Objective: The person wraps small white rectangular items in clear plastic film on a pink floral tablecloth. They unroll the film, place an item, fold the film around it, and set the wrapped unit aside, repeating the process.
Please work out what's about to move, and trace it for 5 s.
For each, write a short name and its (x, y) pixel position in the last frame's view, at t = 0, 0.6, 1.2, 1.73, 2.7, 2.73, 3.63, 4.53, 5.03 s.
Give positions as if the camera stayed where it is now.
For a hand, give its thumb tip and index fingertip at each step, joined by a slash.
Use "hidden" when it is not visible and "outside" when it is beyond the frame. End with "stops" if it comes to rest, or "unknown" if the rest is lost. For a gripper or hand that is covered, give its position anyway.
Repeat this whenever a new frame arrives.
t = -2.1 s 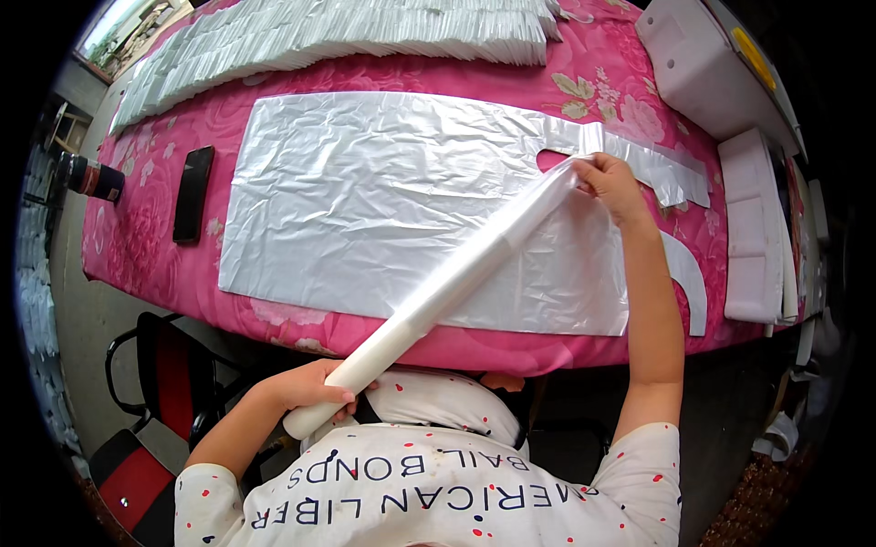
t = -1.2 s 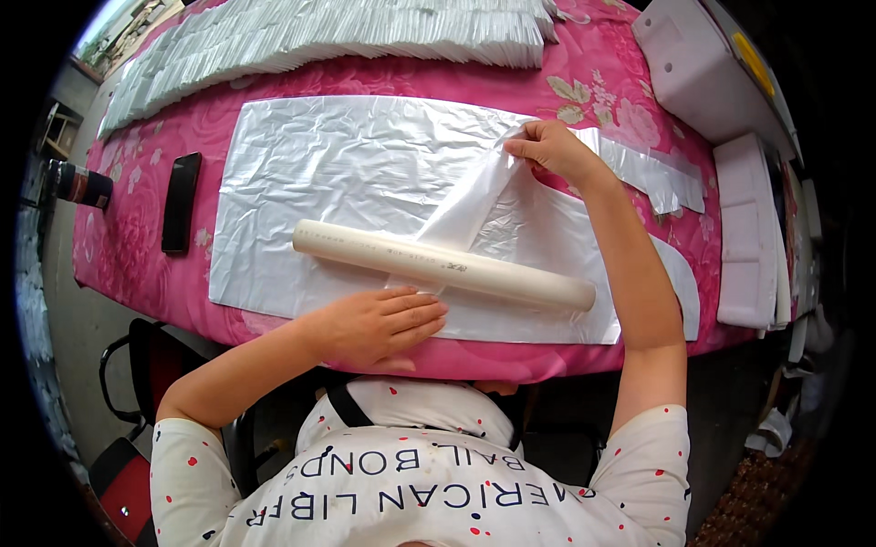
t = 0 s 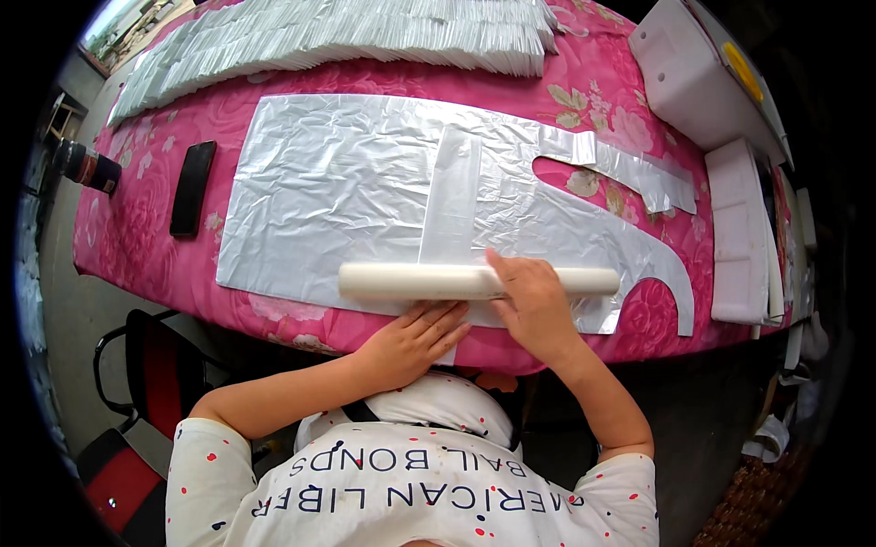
white plastic pipe: (476, 282) (475, 143) (475, 155) stops
thin white plastic apron: (449, 235) (446, 242) (442, 255) (438, 265) (433, 267) (436, 266) (439, 259) (448, 216) (446, 208)
left hand: (435, 356)/(465, 323) (443, 353)/(471, 324) (419, 365)/(446, 334) (158, 486)/(179, 500) (158, 469)/outside (188, 455)/(314, 527) (409, 352)/(433, 328) (452, 300)/(448, 239) (440, 274)/(446, 224)
right hand: (499, 299)/(493, 251) (487, 158)/(480, 125) (475, 309)/(439, 280) (477, 307)/(439, 278) (477, 303)/(442, 277) (477, 303)/(444, 277) (473, 299)/(445, 275) (462, 237)/(471, 257) (466, 254)/(459, 216)

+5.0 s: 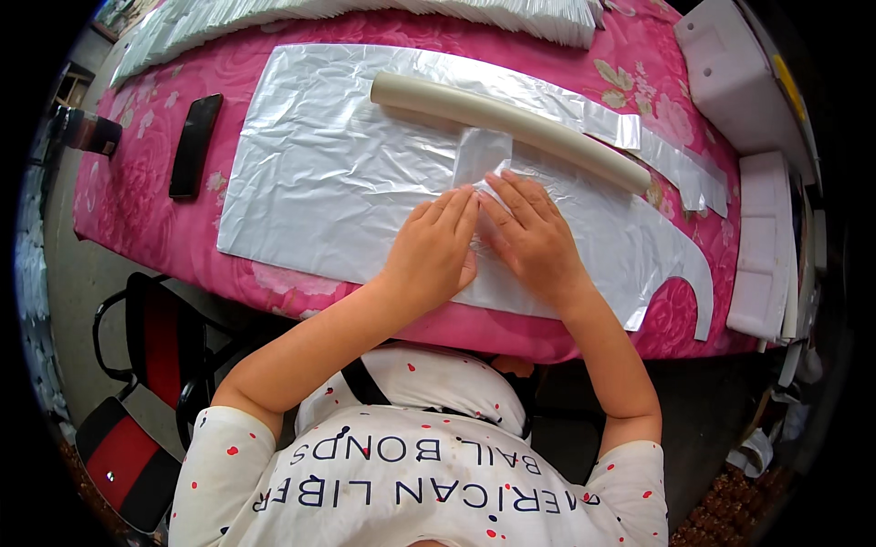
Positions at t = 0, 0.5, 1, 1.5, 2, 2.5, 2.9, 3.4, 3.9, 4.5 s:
white plastic pipe: (516, 120) (516, 120) (516, 120) (516, 120) (516, 120) (516, 120) (516, 120) (516, 120) (518, 149) (541, 241)
thin white plastic apron: (482, 181) (474, 226) (470, 212) (477, 210) (474, 215) (352, 327) (373, 327) (630, 72) stops
left hand: (465, 249)/(476, 196) (441, 285)/(472, 254) (452, 234)/(432, 188) (491, 256)/(478, 177) (494, 270)/(465, 177) (342, 332)/(358, 331) (374, 342)/(374, 327) (404, 309)/(412, 278) (439, 282)/(450, 219) (541, 306)/(556, 244)
right hand: (495, 231)/(492, 189) (501, 257)/(483, 241) (486, 221)/(492, 240) (483, 217)/(493, 238) (513, 241)/(528, 224) (331, 298)/(338, 237) (403, 319)/(407, 309) (633, 84)/(631, 90) (545, 209)/(553, 169) (684, 279)/(695, 265)

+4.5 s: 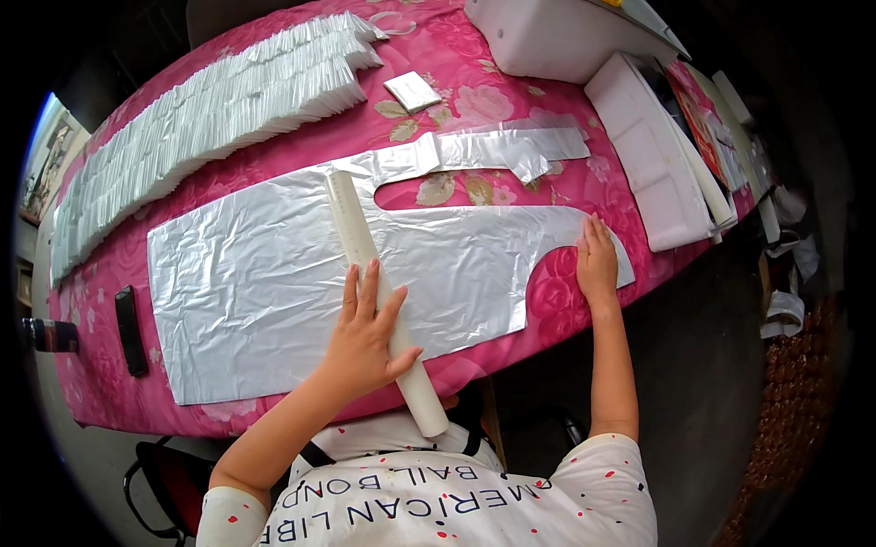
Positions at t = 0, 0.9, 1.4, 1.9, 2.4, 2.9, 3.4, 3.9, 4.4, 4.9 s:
white plastic pipe: (381, 301) (395, 301) (388, 297) (396, 300) (385, 304) (383, 305) (383, 305) (383, 305) (383, 305) (356, 306)
thin white plastic apron: (342, 273) (355, 272) (350, 284) (300, 288) (292, 287) (300, 278) (296, 280) (288, 277) (270, 291) (298, 292)
left hand: (415, 351)/(401, 294) (427, 344)/(418, 291) (359, 326)/(367, 324) (201, 320)/(198, 300) (378, 316)/(367, 269) (376, 314)/(365, 270) (376, 315)/(366, 270) (385, 312)/(372, 265) (329, 256)/(336, 222) (266, 201)/(298, 202)
right hand: (577, 239)/(583, 219) (595, 245)/(604, 238) (381, 410)/(374, 374) (408, 408)/(441, 388) (399, 370)/(427, 369) (401, 144)/(386, 151) (587, 82)/(566, 68) (190, 345)/(189, 333) (404, 311)/(391, 285) (362, 367)/(335, 314)

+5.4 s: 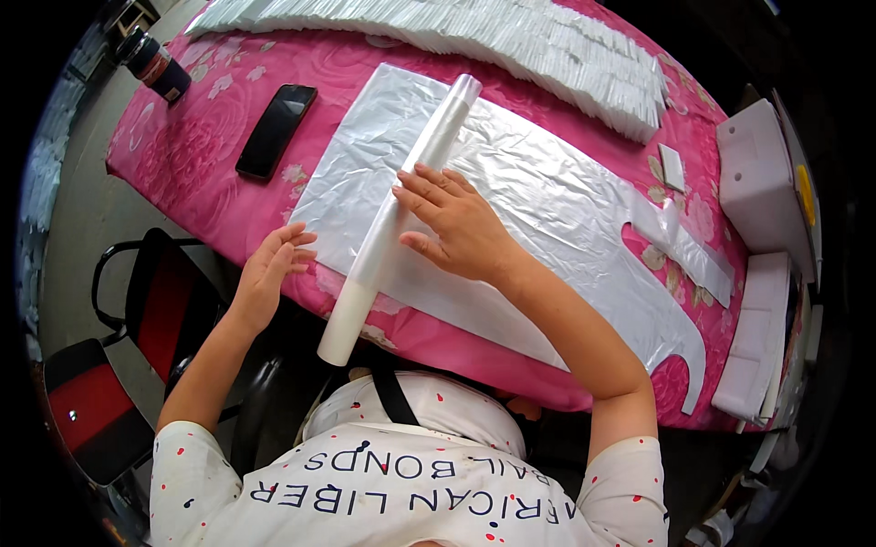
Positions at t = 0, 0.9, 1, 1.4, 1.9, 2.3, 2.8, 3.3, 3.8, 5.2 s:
white plastic pipe: (396, 213) (434, 218) (455, 224) (466, 279) (444, 320) (448, 329) (459, 367) (522, 296) (535, 299) (593, 209)
thin white plastic apron: (408, 187) (455, 181) (478, 188) (493, 248) (483, 294) (510, 294) (579, 291) (546, 268) (551, 264) (534, 300)
left hand: (288, 241)/(306, 224) (370, 347)/(406, 320) (392, 366)/(415, 335) (419, 335)/(421, 334) (392, 364)/(401, 382) (395, 380)/(397, 383) (413, 379)/(424, 337) (477, 381)/(515, 332) (487, 405)/(520, 354) (478, 380)/(518, 363)
right hand: (398, 238)/(395, 193) (440, 153)/(452, 140) (465, 171)/(474, 153) (481, 252)/(489, 240) (584, 235)/(574, 233) (616, 234)/(611, 235) (672, 254)/(667, 253) (612, 207)/(611, 205) (545, 326)/(560, 291) (551, 336)/(534, 306)

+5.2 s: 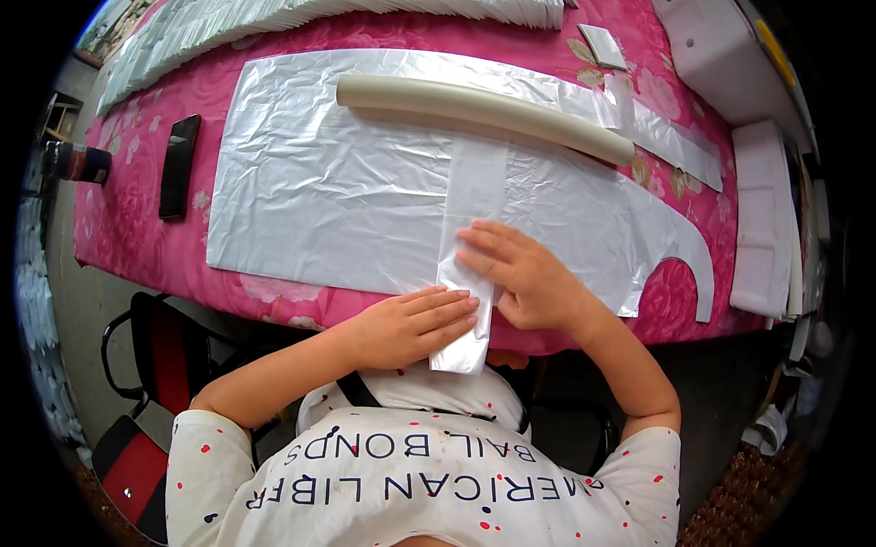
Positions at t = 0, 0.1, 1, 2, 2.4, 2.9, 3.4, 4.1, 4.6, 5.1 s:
thin white plastic apron: (469, 239) (470, 242) (481, 188) (468, 243) (470, 214) (474, 211) (469, 212) (305, 332) (482, 151) (603, 53)
left hand: (434, 343)/(470, 314) (435, 336)/(472, 303) (472, 280)/(472, 217) (424, 294)/(463, 258) (444, 229)/(435, 187) (488, 256)/(490, 190) (495, 268)/(468, 180) (332, 339)/(342, 333) (344, 321)/(351, 295) (355, 322)/(362, 304)
right hand: (503, 274)/(468, 246) (491, 294)/(465, 267) (488, 226)/(497, 229) (489, 276)/(473, 262) (490, 222)/(492, 235) (488, 210)/(496, 235) (509, 255)/(519, 247) (302, 332)/(289, 285) (513, 156)/(516, 148) (620, 58)/(633, 58)

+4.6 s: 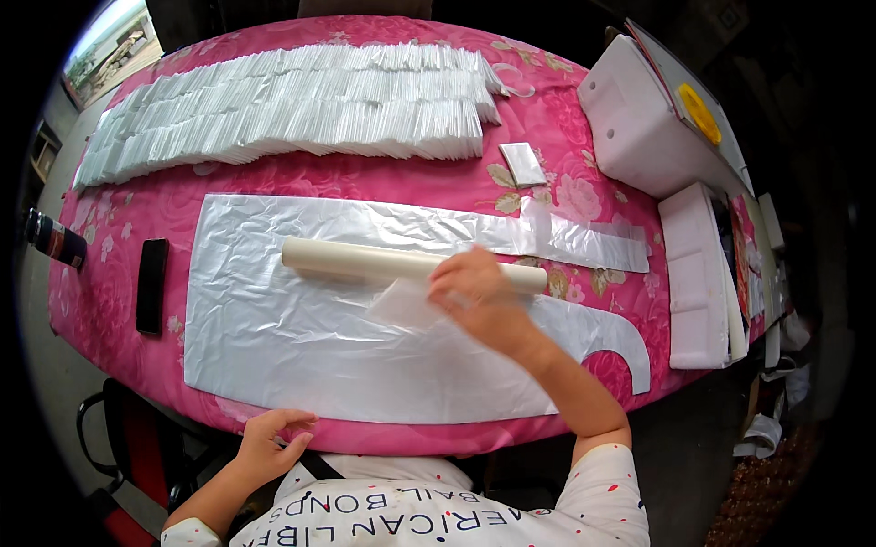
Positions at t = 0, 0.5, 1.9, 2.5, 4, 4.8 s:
white plastic pipe: (413, 267) (413, 267) (444, 352) hidden (443, 358) (447, 353)
thin white plastic apron: (407, 304) (528, 163) stops
thin white plastic apron: (376, 328) (376, 328) (398, 314) (401, 313) (351, 316) (349, 314)
left hand: (307, 437)/(311, 417) (317, 438)/(321, 423) (455, 403)/(463, 352) unknown
right hand: (436, 299)/(438, 293) (544, 165)/(557, 162) (629, 348)/(634, 343) (632, 347)/(636, 349) (426, 464)/(430, 423) (439, 443)/(454, 438)

